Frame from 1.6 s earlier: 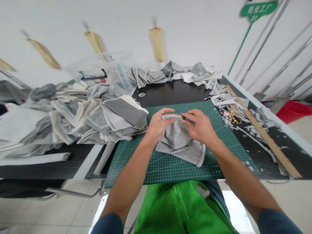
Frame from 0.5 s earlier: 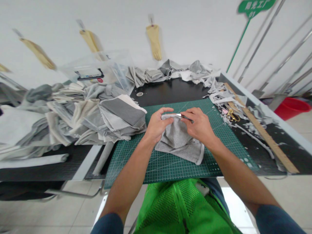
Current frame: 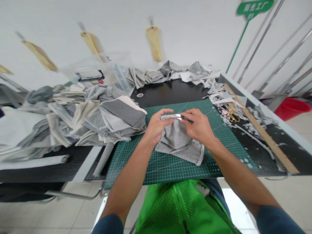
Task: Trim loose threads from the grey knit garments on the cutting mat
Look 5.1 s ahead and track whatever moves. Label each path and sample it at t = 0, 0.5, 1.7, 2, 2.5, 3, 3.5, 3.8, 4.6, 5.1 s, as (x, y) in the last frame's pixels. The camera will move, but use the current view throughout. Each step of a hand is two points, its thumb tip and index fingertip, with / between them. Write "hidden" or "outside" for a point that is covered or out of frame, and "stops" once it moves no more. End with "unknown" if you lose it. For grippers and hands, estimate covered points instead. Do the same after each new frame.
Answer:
left hand: (176, 121)/(173, 113) (176, 121)/(174, 113) (176, 122)/(174, 113) (176, 123)/(174, 113) (176, 121)/(174, 112) (177, 121)/(174, 116) (175, 121)/(169, 117) (175, 120)/(170, 112) (178, 123)/(175, 114) (179, 123)/(175, 114)

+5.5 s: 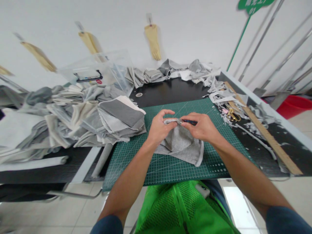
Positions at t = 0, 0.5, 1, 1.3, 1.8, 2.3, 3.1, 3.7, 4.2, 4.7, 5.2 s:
black-handled thread snips: (187, 122) (187, 122) (187, 123) (187, 123) (187, 123) (189, 120) (193, 120) (195, 119) (193, 121) (193, 121) (191, 117)
left hand: (178, 124)/(175, 114) (178, 125)/(176, 115) (178, 125)/(176, 115) (178, 125)/(176, 115) (178, 126)/(176, 114) (178, 125)/(175, 114) (174, 128)/(159, 127) (166, 127)/(150, 129) (170, 123)/(164, 120) (178, 123)/(170, 115) (174, 120)/(171, 114)
right hand: (181, 123)/(178, 122) (182, 123)/(179, 123) (182, 124)/(179, 123) (182, 124)/(179, 123) (182, 125)/(179, 123) (180, 126)/(180, 117) (184, 123)/(186, 123) (186, 123)/(189, 124) (184, 125)/(186, 125) (183, 124)/(186, 125) (185, 120)/(183, 116)

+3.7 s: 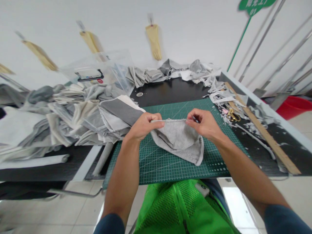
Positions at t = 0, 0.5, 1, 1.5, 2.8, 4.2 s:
left hand: (166, 126)/(151, 128) (171, 122)/(165, 119) (179, 122)/(171, 114) (174, 120)/(171, 114) stops
right hand: (186, 122)/(189, 123) (184, 124)/(187, 125) (184, 124)/(186, 125) (186, 120)/(183, 116) (185, 124)/(182, 123) (185, 124)/(183, 123)

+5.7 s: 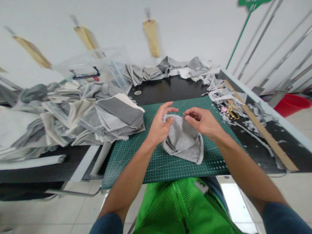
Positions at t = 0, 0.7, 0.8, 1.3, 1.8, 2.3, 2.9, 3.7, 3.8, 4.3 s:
left hand: (177, 118)/(173, 104) (177, 123)/(170, 123) (176, 122)/(168, 119) (176, 122)/(170, 113) (175, 124)/(174, 114) (175, 124)/(174, 113) (175, 123)/(175, 112) (175, 124)/(175, 113) (177, 124)/(175, 112) (180, 122)/(175, 112)

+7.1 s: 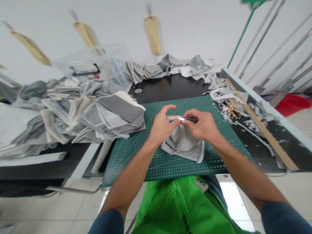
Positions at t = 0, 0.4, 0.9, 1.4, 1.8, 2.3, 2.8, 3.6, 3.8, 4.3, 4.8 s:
grey knit garment: (183, 140) (183, 140) (183, 140) (183, 139) (181, 139) (184, 138) (184, 136) (173, 143) stops
black-handled thread snips: (188, 119) (187, 119) (188, 120) (191, 117) (194, 117) (198, 112) (200, 109) (196, 116) stops
left hand: (180, 121)/(177, 108) (180, 121)/(177, 107) (181, 122)/(177, 107) (183, 120)/(178, 110) (172, 108)/(170, 109) (175, 131)/(168, 129) (173, 133)/(163, 133) (165, 122)/(160, 118) (166, 122)/(163, 114) (181, 122)/(177, 112) (178, 118)/(169, 117)
right hand: (183, 122)/(183, 119) (182, 122)/(183, 119) (182, 122)/(183, 119) (180, 121)/(183, 119) (183, 120)/(187, 121) (189, 114)/(192, 114) (191, 109)/(195, 110) (186, 117)/(190, 115) (185, 118)/(186, 115) (184, 117)/(186, 119) (186, 117)/(187, 113)

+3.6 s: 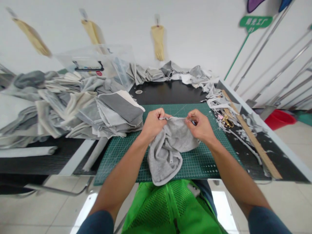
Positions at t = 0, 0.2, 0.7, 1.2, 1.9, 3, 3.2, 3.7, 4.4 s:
left hand: (165, 124)/(160, 120) (166, 124)/(163, 117) (180, 125)/(176, 116) (178, 122)/(168, 120) (178, 121)/(171, 116) (178, 122)/(172, 116) stops
right hand: (185, 121)/(188, 120) (184, 122)/(184, 120) (183, 122)/(184, 123) (185, 121)/(185, 118) (185, 122)/(181, 116) stops

